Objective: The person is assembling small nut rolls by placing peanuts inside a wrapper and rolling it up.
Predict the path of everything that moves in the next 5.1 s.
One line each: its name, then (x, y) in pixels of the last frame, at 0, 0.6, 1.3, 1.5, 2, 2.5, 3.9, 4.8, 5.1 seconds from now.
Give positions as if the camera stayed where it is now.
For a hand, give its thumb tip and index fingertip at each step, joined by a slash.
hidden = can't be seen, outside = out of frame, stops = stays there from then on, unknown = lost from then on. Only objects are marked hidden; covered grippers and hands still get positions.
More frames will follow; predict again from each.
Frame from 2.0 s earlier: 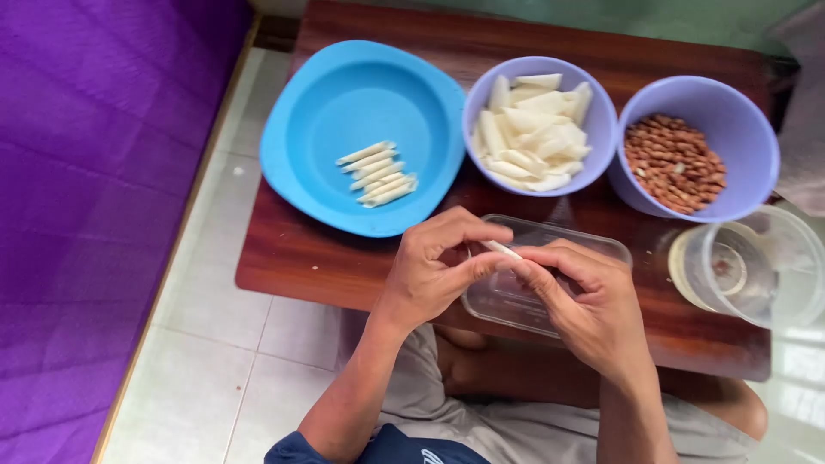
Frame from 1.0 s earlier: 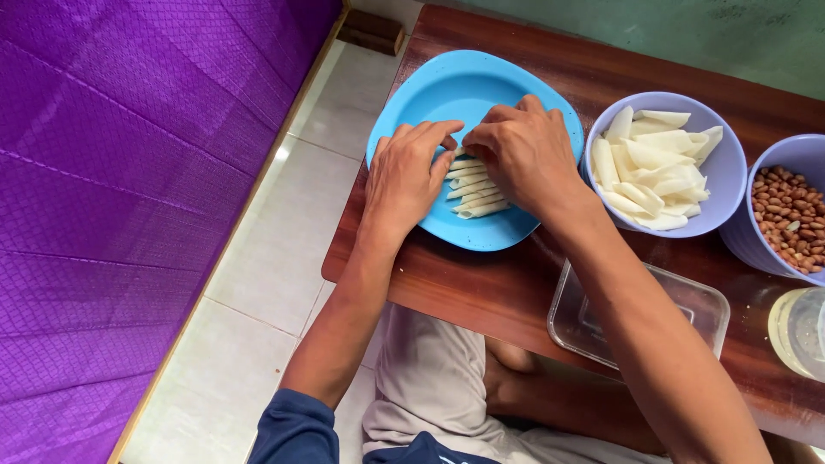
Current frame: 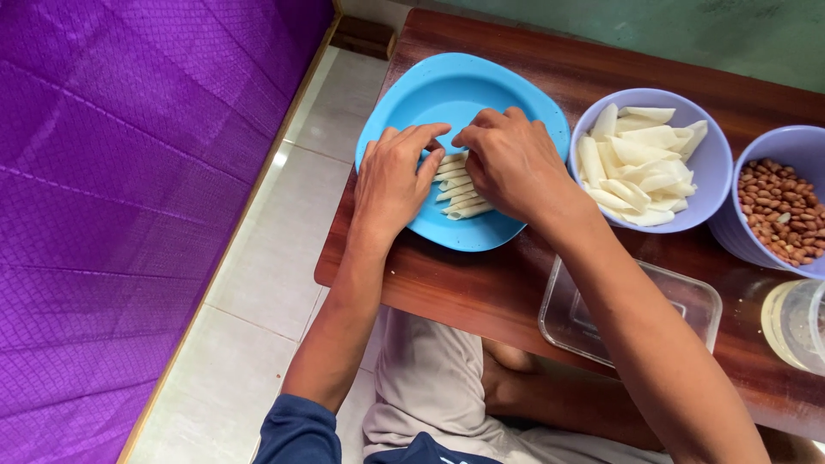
thin white pastry wrapper: hidden (659, 160) (669, 142) (662, 146) (665, 151) (682, 148) (671, 150) (674, 180) (676, 179)
left hand: (437, 152)/(450, 130) (630, 113)/(652, 94) (665, 137)/(649, 145) (664, 141)/(649, 150) (660, 141)/(643, 145) (667, 149)/(650, 153) (665, 150)/(681, 117) (673, 158)/(683, 150) (675, 158)/(681, 141)
right hand: (480, 152)/(468, 155) (652, 162)/(654, 152) (663, 179)/(693, 124) (671, 169)/(688, 126) (689, 156)/(716, 119) (682, 156)/(724, 106) (685, 165)/(716, 131) (681, 149)/(685, 141) (697, 150)/(703, 142)

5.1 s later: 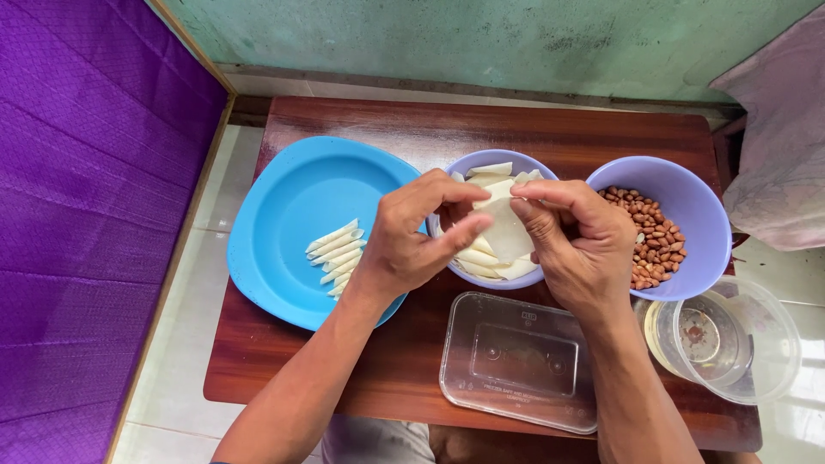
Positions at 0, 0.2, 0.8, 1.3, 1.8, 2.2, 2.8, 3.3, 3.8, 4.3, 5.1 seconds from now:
thin white pastry wrapper: (505, 228) (502, 228) (493, 214) (522, 191) (585, 298) (547, 357) (528, 345) stops
left hand: (488, 215)/(488, 200) (495, 225)/(503, 207) (475, 203)/(479, 208) (467, 196)/(481, 202) (499, 208)/(507, 202) (579, 367)/(588, 359) (522, 402)/(531, 373) (535, 358)/(550, 323) (584, 259)/(586, 246) (579, 257)/(584, 247) (578, 250)/(580, 243)
right hand: (514, 199)/(517, 192) (500, 211)/(506, 199) (505, 207)/(503, 198) (532, 197)/(519, 189) (602, 314)/(612, 298) (557, 374)/(560, 355) (540, 369)/(542, 357) (632, 362)/(621, 332) (581, 238)/(584, 211) (615, 215)/(611, 200) (598, 203)/(616, 207)

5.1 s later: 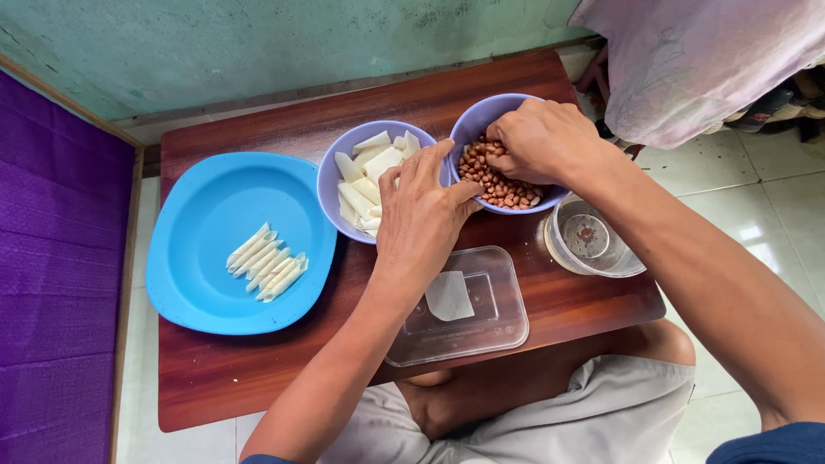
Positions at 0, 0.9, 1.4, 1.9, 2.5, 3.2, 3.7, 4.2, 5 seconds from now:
left hand: (478, 201)/(477, 194) (478, 202)/(478, 194) (475, 202)/(478, 193) (475, 204)/(479, 196) (479, 208)/(480, 190) (478, 204)/(477, 193) (478, 205)/(479, 194) (480, 208)/(481, 197) (491, 260)/(488, 253)
right hand: (491, 155)/(510, 154) (506, 167)/(494, 154) (491, 146)/(509, 155) (501, 171)/(486, 150) (532, 138)/(508, 137) (543, 126)/(524, 124) (506, 189)/(514, 177) (519, 161)/(532, 170) (517, 284)/(501, 270)

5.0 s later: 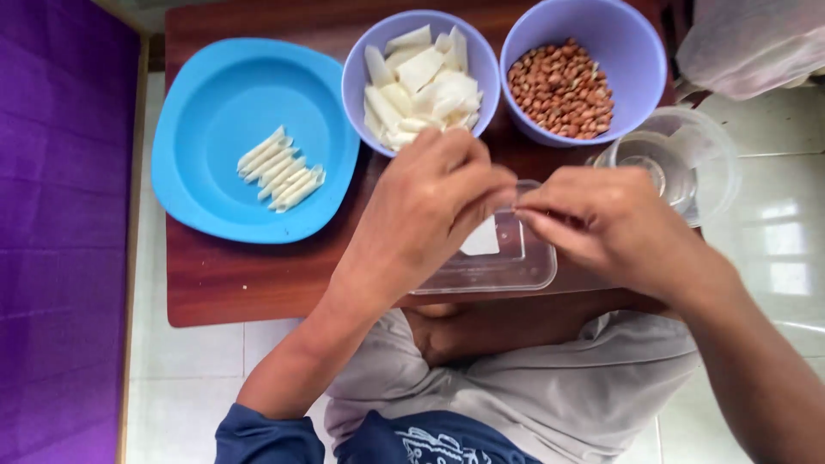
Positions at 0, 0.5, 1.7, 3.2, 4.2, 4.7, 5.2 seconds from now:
thin white pastry wrapper: (480, 237) (482, 217) (473, 213) (468, 191) stops
pinch of peanuts: (518, 210) (497, 227) hidden hidden (489, 218) stops
left hand: (510, 194)/(509, 185) (468, 245)/(470, 239) (474, 236)/(468, 239) (468, 225)/(468, 218) stops
right hand: (534, 224)/(519, 206) (507, 238)/(502, 225) (494, 218)/(495, 217) (488, 206)/(487, 205) (493, 218)/(492, 213) (489, 226)/(487, 217) (490, 216)/(489, 213)

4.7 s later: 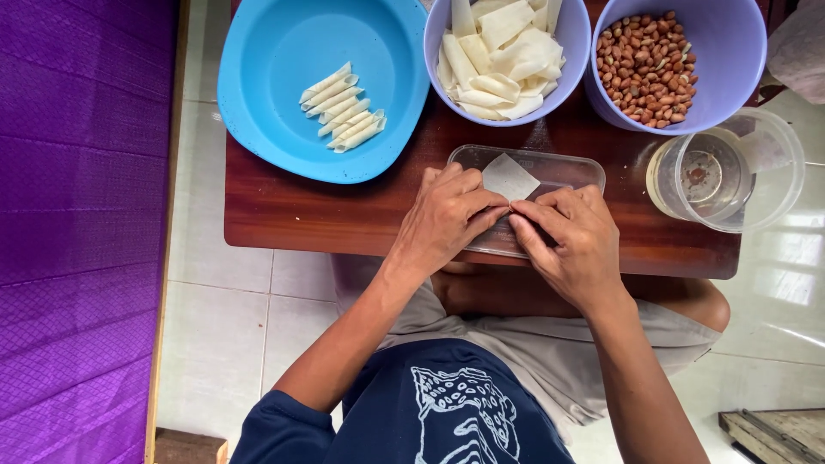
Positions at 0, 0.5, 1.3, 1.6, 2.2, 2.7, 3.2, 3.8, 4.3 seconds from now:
right hand: (515, 215)/(515, 206) (518, 206)/(518, 202) (513, 209)/(516, 206) (513, 205)/(514, 206) (514, 217)/(510, 211) (511, 208)/(510, 202) (506, 203)/(511, 201) (507, 204)/(504, 202) (501, 191)/(504, 194)

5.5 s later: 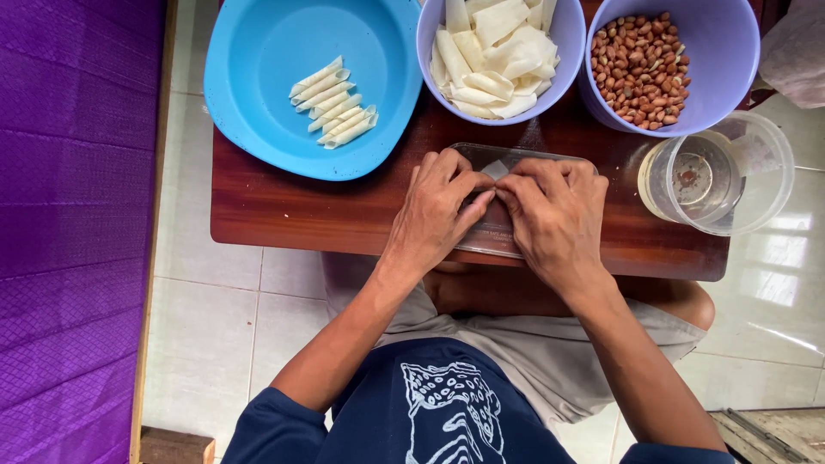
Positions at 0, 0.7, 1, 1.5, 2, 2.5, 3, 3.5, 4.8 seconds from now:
thin white pastry wrapper: (494, 173) (506, 186) (508, 188) (507, 187) (510, 188) (522, 182) (514, 183) (514, 182) (523, 214)
left hand: (492, 194)/(488, 188) (496, 202)/(493, 198) (499, 199)/(497, 193) (501, 198)/(495, 192) (502, 199)/(495, 197) (501, 193)/(508, 175) (512, 204)/(516, 186) (512, 207)/(512, 186) (526, 225)/(541, 198)
right hand: (495, 181)/(502, 186) (505, 201)/(507, 199) (508, 193)/(509, 196) (508, 194)/(508, 195) (513, 198)/(508, 193) (540, 186)/(530, 188) (514, 199)/(509, 190) (520, 194)/(509, 192) (518, 224)/(507, 237)

